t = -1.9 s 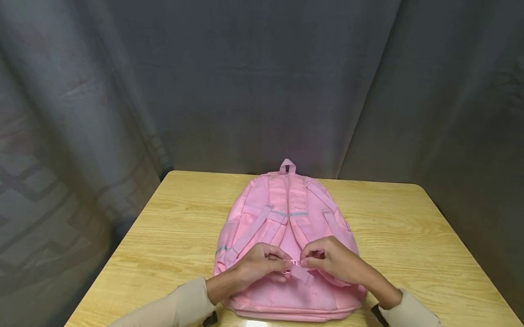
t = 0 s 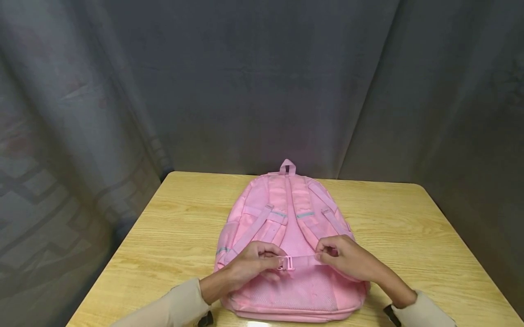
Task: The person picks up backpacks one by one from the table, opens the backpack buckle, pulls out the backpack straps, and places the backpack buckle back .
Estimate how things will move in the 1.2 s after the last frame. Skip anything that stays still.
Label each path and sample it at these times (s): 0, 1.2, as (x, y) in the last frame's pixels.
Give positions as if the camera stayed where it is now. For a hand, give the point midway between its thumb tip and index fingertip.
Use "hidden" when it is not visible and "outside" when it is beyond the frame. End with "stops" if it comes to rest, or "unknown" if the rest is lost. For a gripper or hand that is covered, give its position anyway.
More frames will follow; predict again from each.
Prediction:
pink plastic backpack buckle: (287, 263) (285, 248)
pink backpack chest strap: (306, 261) (302, 249)

